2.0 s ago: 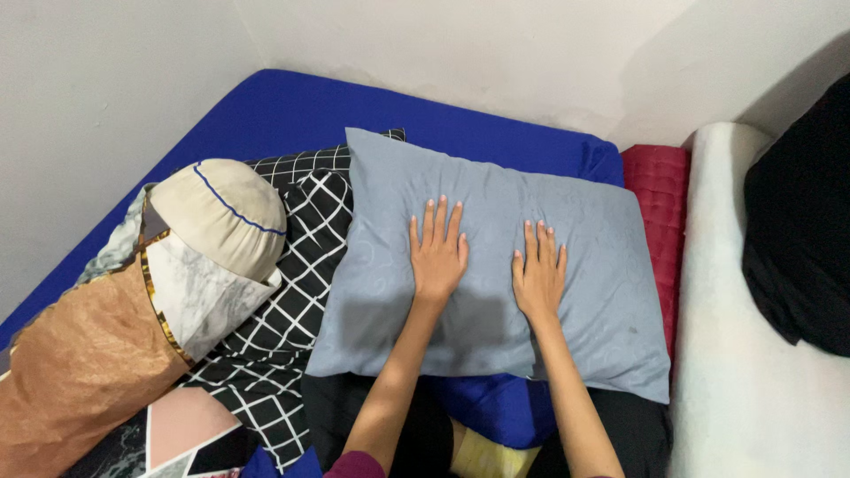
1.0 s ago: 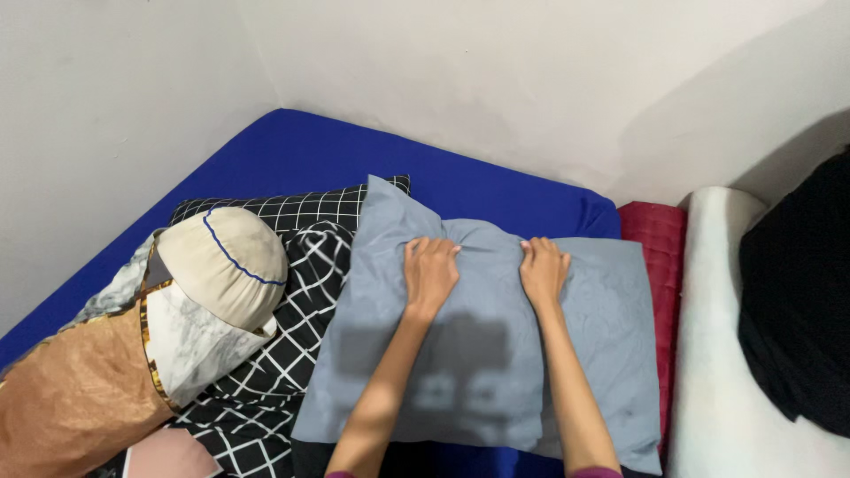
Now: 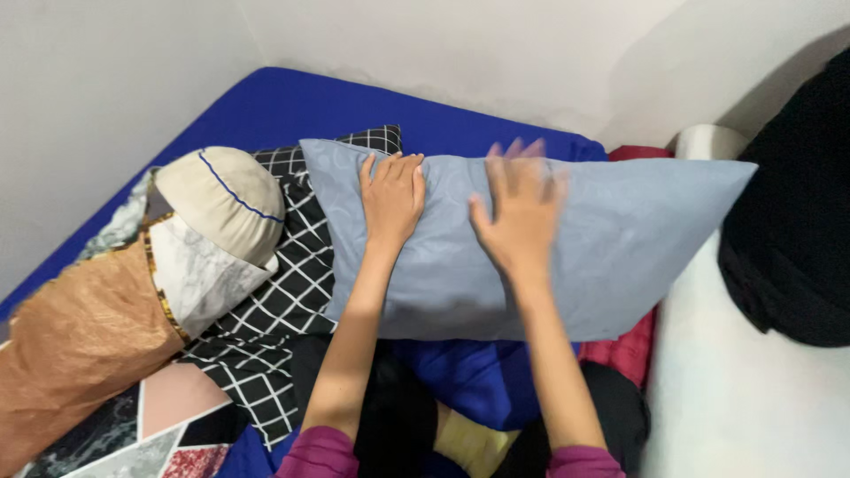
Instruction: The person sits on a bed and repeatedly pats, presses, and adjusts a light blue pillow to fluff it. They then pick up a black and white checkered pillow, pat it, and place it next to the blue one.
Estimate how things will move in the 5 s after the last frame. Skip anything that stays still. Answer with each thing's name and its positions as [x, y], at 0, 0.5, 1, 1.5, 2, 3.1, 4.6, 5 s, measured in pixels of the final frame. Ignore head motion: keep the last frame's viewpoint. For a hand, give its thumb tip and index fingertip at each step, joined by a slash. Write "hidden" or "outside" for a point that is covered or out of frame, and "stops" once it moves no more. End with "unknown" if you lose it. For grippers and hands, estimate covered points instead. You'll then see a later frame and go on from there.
light blue pillow: [498, 242] [503, 245] [502, 251] [502, 264] [495, 262] [499, 256] [495, 232] [489, 229]
left hand: [418, 171]/[419, 159] [444, 209]/[438, 165] [459, 214]/[451, 181] [473, 193]/[469, 165] [467, 214]/[457, 203] [519, 188]/[512, 169] [438, 207]/[428, 177] [426, 205]/[412, 174]
right hand: [481, 201]/[499, 160] [480, 215]/[496, 178] [478, 234]/[497, 201] [494, 216]/[511, 193] [523, 215]/[543, 202] [570, 199]/[580, 179] [464, 219]/[476, 187] [469, 208]/[477, 177]

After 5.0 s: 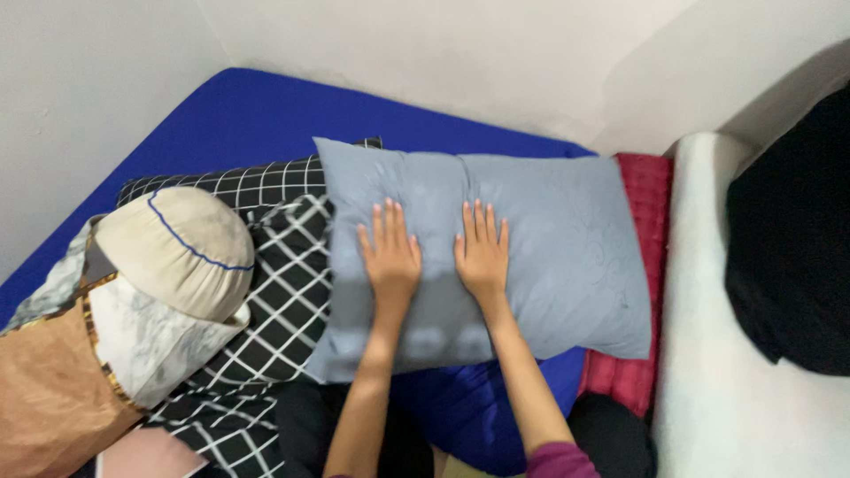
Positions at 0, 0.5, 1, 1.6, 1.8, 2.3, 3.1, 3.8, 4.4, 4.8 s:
light blue pillow: [481, 258] [477, 257] [481, 261] [477, 257] [470, 251] [464, 266] [686, 160] [535, 193] [511, 217] [537, 220]
left hand: [412, 233]/[396, 200] [468, 232]/[458, 197] [526, 246]/[517, 212] [504, 255]/[501, 220] [469, 209]/[454, 178] [490, 214]/[479, 188] [473, 257]/[460, 258] [385, 182]/[368, 161] [426, 170]/[393, 112] [476, 178]/[453, 160]
right hand: [458, 233]/[467, 200] [533, 234]/[552, 202] [563, 246]/[580, 216] [536, 259]/[542, 227] [580, 240]/[596, 215] [592, 243]/[618, 229] outside [563, 132]/[621, 39] [491, 186]/[516, 144] [542, 147]/[565, 105]

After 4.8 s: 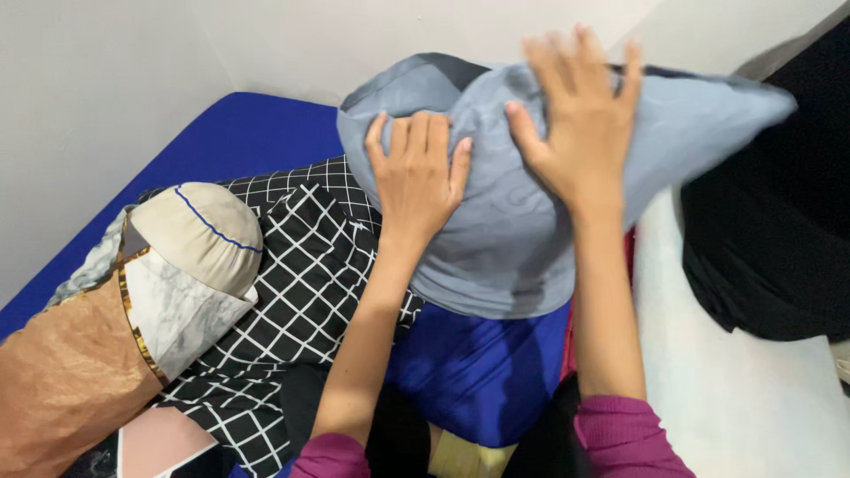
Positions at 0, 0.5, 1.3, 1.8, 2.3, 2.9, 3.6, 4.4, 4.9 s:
light blue pillow: [518, 179] [531, 178] [511, 168] [539, 154] [541, 152] [536, 150] [536, 150] [592, 157] [602, 262]
left hand: [465, 146]/[445, 131] [516, 143]/[501, 94] [415, 181]/[343, 128] [385, 178]/[368, 142] [352, 169]/[361, 140] [385, 200]/[387, 181] [368, 209]/[373, 188] [483, 261]/[487, 246] [478, 163]/[485, 143]
right hand: [518, 115]/[536, 80] [537, 134]/[564, 133] [532, 141]/[547, 117] [695, 134]/[674, 107] [718, 176]/[692, 141] [673, 188]/[652, 161] [662, 211]/[645, 201] [780, 179]/[797, 176] [605, 222]/[623, 229]

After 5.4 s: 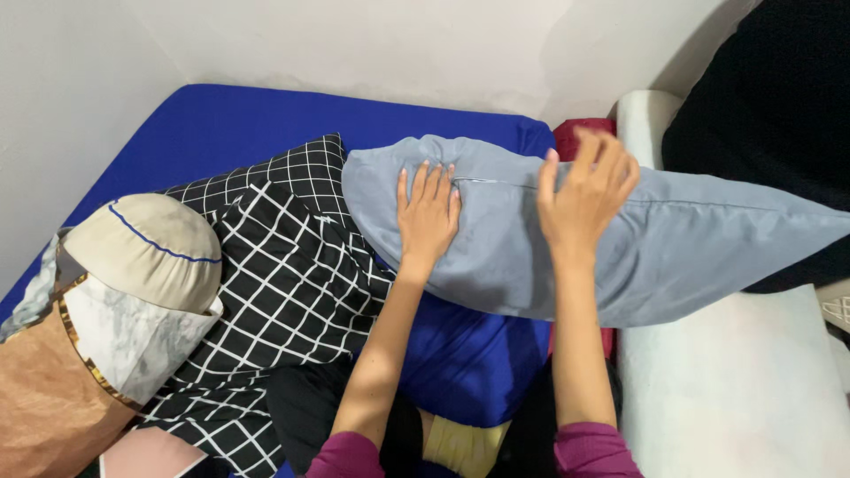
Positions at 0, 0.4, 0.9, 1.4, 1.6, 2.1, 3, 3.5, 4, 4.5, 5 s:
light blue pillow: [551, 239] [552, 241] [557, 236] [541, 238] [537, 235] [546, 233] [530, 234] [550, 218] [515, 246] [504, 245] [479, 234]
left hand: [454, 197]/[447, 169] [450, 188]/[442, 153] [435, 184]/[432, 158] [470, 149]/[463, 109] [526, 181]/[524, 134] [519, 197]/[517, 168] [503, 191]/[487, 160] [408, 147]/[399, 153] [441, 175]/[436, 159] [556, 201]/[545, 193] [548, 160]/[547, 126]
right hand: [551, 157]/[579, 136] [495, 199]/[506, 172] [499, 187]/[513, 156] [550, 202]/[568, 178] [551, 202]/[570, 177] [610, 204]/[648, 173] [625, 202]/[638, 219] [731, 189]/[706, 210] [593, 202]/[605, 200] [773, 277]/[800, 268] [604, 227]/[629, 206]

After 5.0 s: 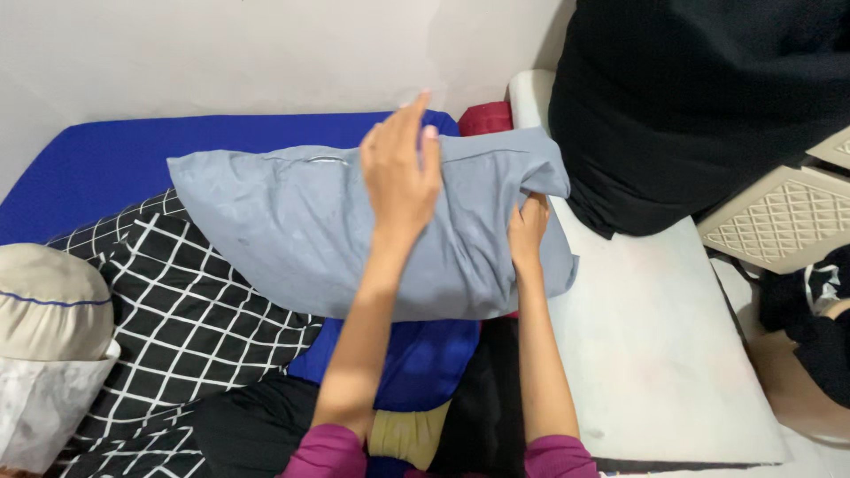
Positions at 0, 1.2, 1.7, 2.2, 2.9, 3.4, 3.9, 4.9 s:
light blue pillow: [392, 228] [415, 221] [440, 244] [444, 243] [440, 244] [475, 246] [480, 244] [465, 216]
left hand: [427, 144]/[420, 112] [408, 187]/[406, 152] [379, 222]/[376, 202] [248, 163]/[237, 121] [309, 207]/[303, 185] [276, 222]/[267, 213] [291, 231]/[260, 227] [303, 216]/[295, 215]
right hand: [514, 199]/[533, 176] [486, 180]/[513, 152] [481, 178]/[509, 162] [424, 205]/[432, 181] [349, 199]/[349, 162] [395, 186]/[399, 176] [418, 173]/[419, 165] [444, 236]/[458, 189]

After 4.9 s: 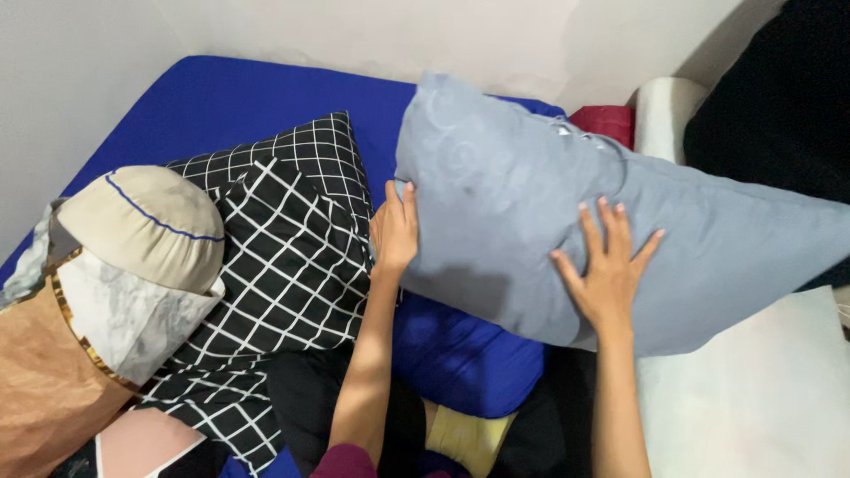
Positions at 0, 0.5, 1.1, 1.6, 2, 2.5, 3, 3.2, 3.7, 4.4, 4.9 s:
light blue pillow: [578, 232] [514, 242] [509, 258] [513, 259] [510, 251] [507, 268] [519, 275] [530, 276] [515, 237] [515, 258] [509, 256]
left hand: [403, 193]/[392, 189] [382, 207]/[362, 198] [466, 214]/[450, 182] [538, 226]/[526, 188] [550, 200]/[537, 167] [487, 207]/[474, 184] [486, 178]/[471, 168] [495, 183]/[476, 193] [494, 198]/[487, 165] [436, 234]/[421, 205] [477, 212]/[456, 159]
right hand: [553, 250]/[583, 204] [502, 205]/[526, 160] [525, 222]/[546, 188] [607, 235]/[640, 209] [617, 216]/[645, 196] [516, 201]/[523, 192] [557, 231]/[556, 234] [575, 239]/[574, 249] [534, 216]/[551, 178] [548, 244]/[570, 207] [504, 221]/[511, 188]

